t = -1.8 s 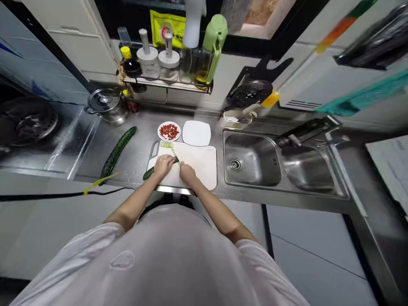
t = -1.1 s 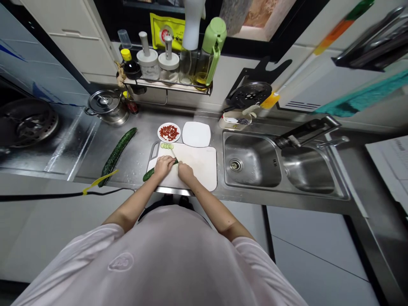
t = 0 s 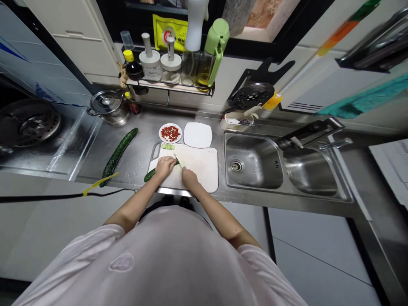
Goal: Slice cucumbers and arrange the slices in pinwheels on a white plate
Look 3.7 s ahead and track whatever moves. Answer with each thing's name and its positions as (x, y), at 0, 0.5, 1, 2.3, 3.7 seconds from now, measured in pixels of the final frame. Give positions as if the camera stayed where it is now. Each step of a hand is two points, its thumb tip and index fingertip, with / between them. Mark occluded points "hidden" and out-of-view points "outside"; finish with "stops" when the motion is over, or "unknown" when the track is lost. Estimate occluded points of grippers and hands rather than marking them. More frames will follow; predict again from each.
kitchen knife with black handle: (180, 165) (179, 163) (181, 166) (179, 164) (193, 167)
right hand: (186, 175)/(183, 172) (184, 172)/(182, 169) (187, 176)/(184, 173) (185, 173)/(183, 170) (199, 174)/(198, 174)

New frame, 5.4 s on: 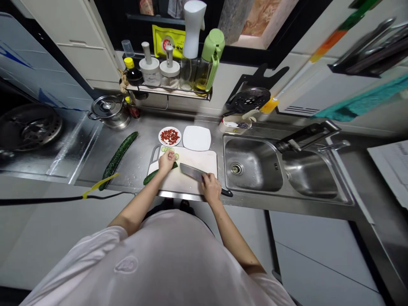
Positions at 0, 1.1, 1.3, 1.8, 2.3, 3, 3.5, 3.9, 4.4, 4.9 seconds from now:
kitchen knife with black handle: (199, 176) (199, 175) (200, 175) (199, 176) (200, 168) (189, 167) (182, 168) stops
right hand: (204, 182)/(203, 176) (205, 181)/(203, 176) (204, 181)/(203, 176) (204, 181)/(203, 176) (203, 176)/(202, 174) (191, 174)/(191, 176) (186, 174)/(186, 174) (185, 175)/(185, 174) (187, 178)/(186, 177) (188, 179)/(186, 178)

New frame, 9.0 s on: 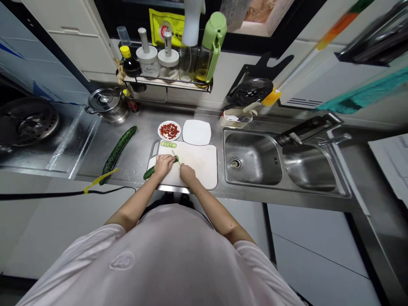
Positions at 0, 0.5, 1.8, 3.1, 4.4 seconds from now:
kitchen knife with black handle: (179, 162) (179, 163) (181, 167) (181, 166) (197, 167)
left hand: (175, 160)/(176, 159) (175, 160)/(176, 159) (174, 160)/(176, 159) (174, 160)/(176, 159) (183, 163)/(183, 160)
right hand: (184, 171)/(182, 169) (185, 171)/(182, 169) (188, 176)/(185, 175) (188, 176)/(185, 174) (199, 168)/(196, 162)

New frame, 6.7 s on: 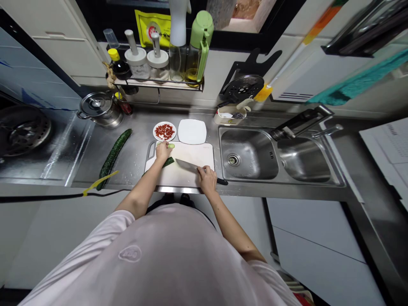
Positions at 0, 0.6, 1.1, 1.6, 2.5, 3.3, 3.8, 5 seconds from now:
kitchen knife with black handle: (194, 169) (190, 159) (180, 162) (177, 162) (179, 166) (177, 163) stops
left hand: (170, 149)/(170, 145) (165, 159)/(166, 158) (170, 161)/(171, 159) stops
right hand: (200, 172)/(198, 168) (194, 166)/(192, 164) (183, 167)/(184, 168) (181, 168)/(181, 169) (185, 175)/(184, 173) (183, 171)/(181, 170) (179, 167)/(177, 164) (181, 169)/(178, 167)

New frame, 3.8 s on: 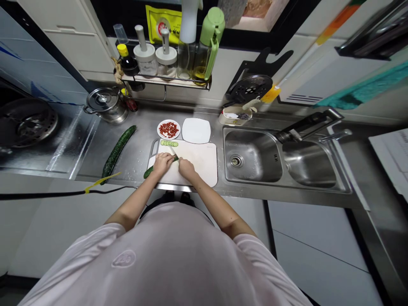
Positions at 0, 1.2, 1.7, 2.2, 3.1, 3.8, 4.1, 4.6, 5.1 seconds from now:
right hand: (182, 165)/(180, 163) (184, 167)/(181, 166) (185, 170)/(182, 168) (182, 165)/(179, 163) (185, 171)/(183, 170) (184, 168)/(181, 166) (187, 175)/(184, 172) (184, 169)/(182, 167) (186, 172)/(183, 170)

